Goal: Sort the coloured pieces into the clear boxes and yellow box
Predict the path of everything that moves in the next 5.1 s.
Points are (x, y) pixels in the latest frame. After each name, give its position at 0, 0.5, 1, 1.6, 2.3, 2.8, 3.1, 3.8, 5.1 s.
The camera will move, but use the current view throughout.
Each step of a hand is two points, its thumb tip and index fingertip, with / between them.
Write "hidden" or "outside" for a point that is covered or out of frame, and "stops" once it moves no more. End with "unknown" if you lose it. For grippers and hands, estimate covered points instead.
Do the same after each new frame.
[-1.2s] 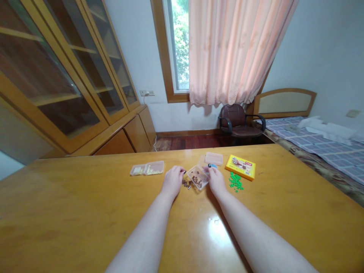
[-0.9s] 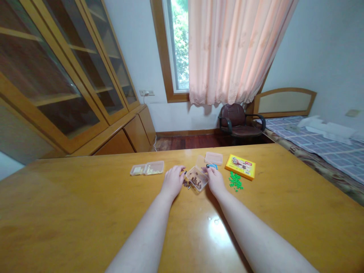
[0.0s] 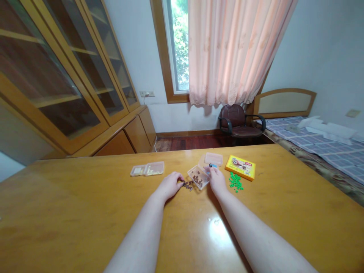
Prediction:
left hand: (182, 183)/(183, 181) (182, 180)/(183, 180) (185, 176)/(188, 170) (183, 180)/(180, 180) (188, 176)/(189, 167) (198, 192)/(202, 181) (194, 186)/(199, 185) (191, 183)/(193, 183) (190, 183)/(188, 183)

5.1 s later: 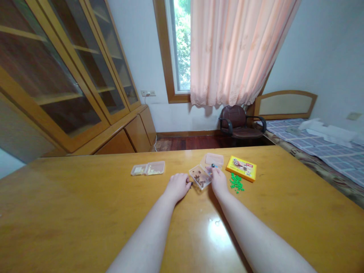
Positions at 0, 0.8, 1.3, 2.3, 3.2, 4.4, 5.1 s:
bunch of small brown pieces: (189, 181) (188, 174) (188, 177) (194, 179) (199, 180) stops
left hand: (190, 184)/(188, 183) (187, 173)/(187, 175) (187, 177)/(188, 177) (191, 176)/(192, 173) (199, 195)/(197, 196) (186, 182)/(186, 182) (182, 176)/(183, 176)

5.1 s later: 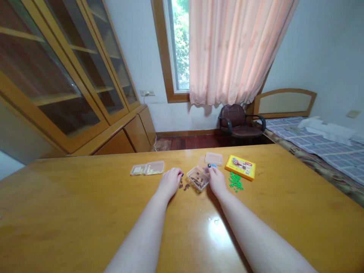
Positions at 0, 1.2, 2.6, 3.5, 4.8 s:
left hand: (181, 176)/(182, 176) (180, 181)/(180, 182) (187, 183)/(187, 183) (186, 184)/(187, 183) (178, 185)/(177, 184)

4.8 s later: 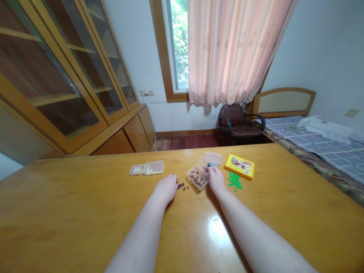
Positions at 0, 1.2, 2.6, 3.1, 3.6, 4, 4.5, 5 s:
left hand: (178, 185)/(176, 183) (183, 179)/(182, 179) (188, 186)/(188, 185) (187, 184)/(188, 185) (188, 184)/(188, 184) (187, 180)/(186, 182) (184, 178)/(185, 178) (188, 178)/(190, 178)

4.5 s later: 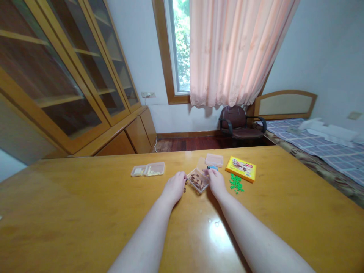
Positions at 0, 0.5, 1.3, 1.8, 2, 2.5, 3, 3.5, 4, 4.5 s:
left hand: (185, 179)/(185, 180) (189, 180)/(190, 180) (184, 183)/(183, 181) (185, 181)/(185, 183) (186, 182)/(185, 183) (184, 183)/(184, 184) (183, 184)/(184, 183) (183, 181)/(182, 183) (182, 174)/(182, 175) (183, 175)/(185, 170)

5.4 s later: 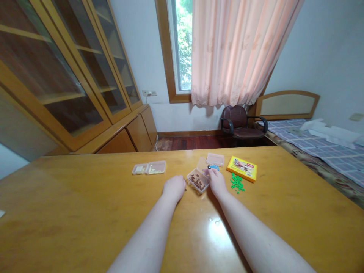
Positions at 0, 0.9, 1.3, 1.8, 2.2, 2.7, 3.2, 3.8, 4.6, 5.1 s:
clear hinged plastic box with brown pieces: (198, 180) (197, 188) (200, 178) (199, 180) (198, 180) (198, 181) stops
left hand: (183, 180)/(181, 184) (191, 178)/(192, 177) (184, 178)/(180, 182) (184, 184)/(182, 186) (186, 183)/(183, 186) (184, 177)/(182, 181) (180, 183)/(179, 185) (194, 177)/(192, 176) (182, 185)/(179, 188) (186, 175)/(186, 177)
right hand: (209, 168)/(205, 171) (202, 172)/(198, 176) (211, 167)/(207, 170) (210, 168)/(205, 171) (209, 168)/(205, 171) (209, 169)/(204, 171) (209, 168)/(204, 172) (205, 170)/(201, 173) (208, 168)/(204, 172) (206, 170)/(201, 174)

